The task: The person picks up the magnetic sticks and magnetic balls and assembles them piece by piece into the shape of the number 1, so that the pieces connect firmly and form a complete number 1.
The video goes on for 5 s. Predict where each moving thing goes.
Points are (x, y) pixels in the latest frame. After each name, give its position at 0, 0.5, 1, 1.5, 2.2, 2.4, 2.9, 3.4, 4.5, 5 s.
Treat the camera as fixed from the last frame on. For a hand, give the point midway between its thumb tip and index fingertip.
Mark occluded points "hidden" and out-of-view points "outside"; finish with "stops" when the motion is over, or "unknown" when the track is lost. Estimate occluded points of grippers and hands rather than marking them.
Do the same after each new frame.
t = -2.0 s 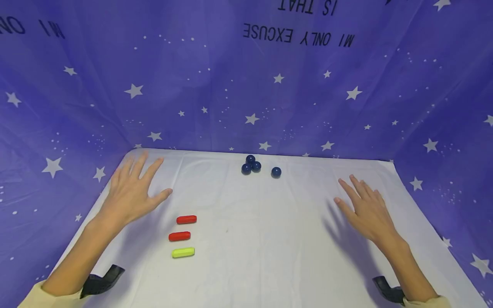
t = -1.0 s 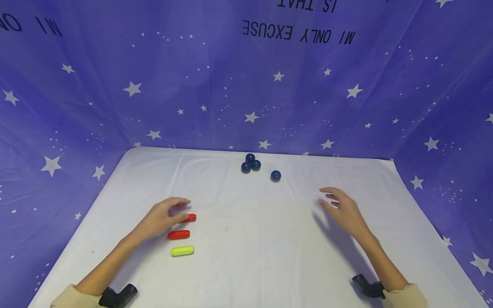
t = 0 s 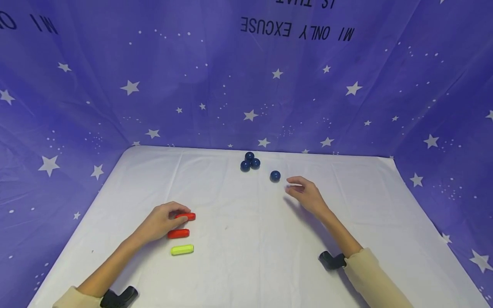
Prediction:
red magnetic stick: (186, 216) (186, 216) (186, 217) (193, 208) (212, 193) (216, 190) (225, 183) (237, 182) (247, 182) (249, 183)
left hand: (187, 218) (186, 218) (186, 218) (192, 210) (212, 195) (216, 191) (226, 185) (237, 183) (247, 184) (249, 184)
right hand: (286, 185) (281, 177) (276, 175) (275, 175) (276, 175) (275, 175) (272, 176) (270, 176) (264, 178) (262, 180)

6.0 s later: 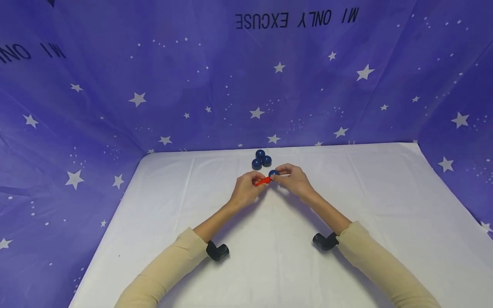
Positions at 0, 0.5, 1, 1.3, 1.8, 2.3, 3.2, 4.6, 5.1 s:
red magnetic stick: (263, 181) (273, 183) (282, 181) (286, 180) (290, 177) stops
dark blue magnetic ball: (273, 175) (277, 173) (285, 169) (288, 167) stops
dark blue magnetic ball: (257, 164) (257, 164) (257, 164) (257, 164) (257, 164) (257, 164) (256, 163) (281, 176) (288, 185)
left hand: (265, 182) (270, 182) (258, 173) (255, 168) (252, 165) (252, 164) (255, 163) (281, 177) (288, 185)
right hand: (273, 175) (276, 172) (284, 167) (287, 166) (291, 165) stops

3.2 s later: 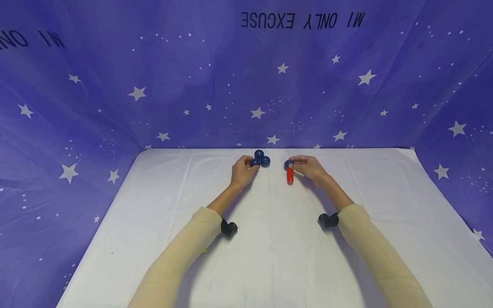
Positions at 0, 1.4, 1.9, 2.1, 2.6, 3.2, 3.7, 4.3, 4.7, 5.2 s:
dark blue magnetic ball: (255, 163) (280, 178) (287, 186) (289, 186) stops
left hand: (254, 163) (280, 178) (287, 187) (290, 188) (291, 188) (291, 188) stops
right hand: (289, 164) (289, 163) (289, 164) (289, 163) (290, 164) (289, 164) (289, 162) (293, 174) (294, 184) (293, 185)

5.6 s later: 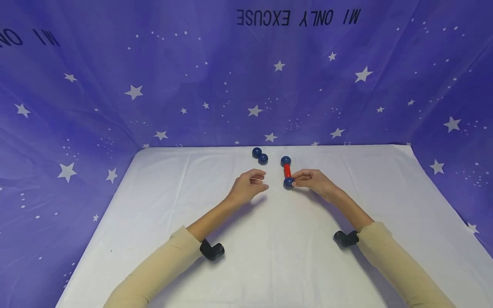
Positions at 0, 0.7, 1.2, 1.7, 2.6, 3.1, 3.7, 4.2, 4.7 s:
red magnetic stick: (190, 232) (190, 232) (190, 232) (190, 231) (230, 207) (260, 203) (283, 203) (288, 198) (290, 195)
left hand: (265, 181) (209, 204) (193, 231) (192, 232) (230, 211) (260, 204) (284, 202) (288, 197) (291, 196)

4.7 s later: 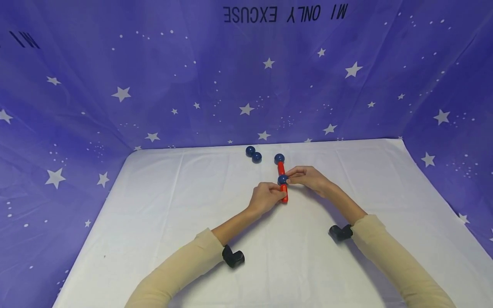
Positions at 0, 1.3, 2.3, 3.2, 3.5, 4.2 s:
left hand: (284, 194) (286, 193) (260, 161) (257, 155) (258, 155) (261, 161)

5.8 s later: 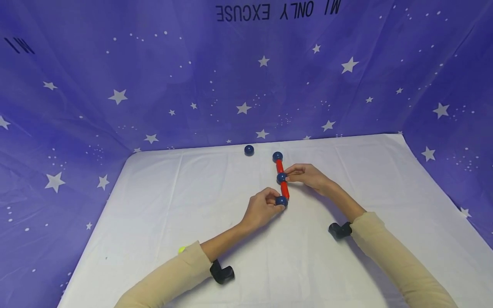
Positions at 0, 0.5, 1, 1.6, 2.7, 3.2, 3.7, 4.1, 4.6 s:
left hand: (281, 203) (285, 206) (285, 205) (286, 204) (277, 202) (249, 194) (214, 198) (197, 213) (190, 247)

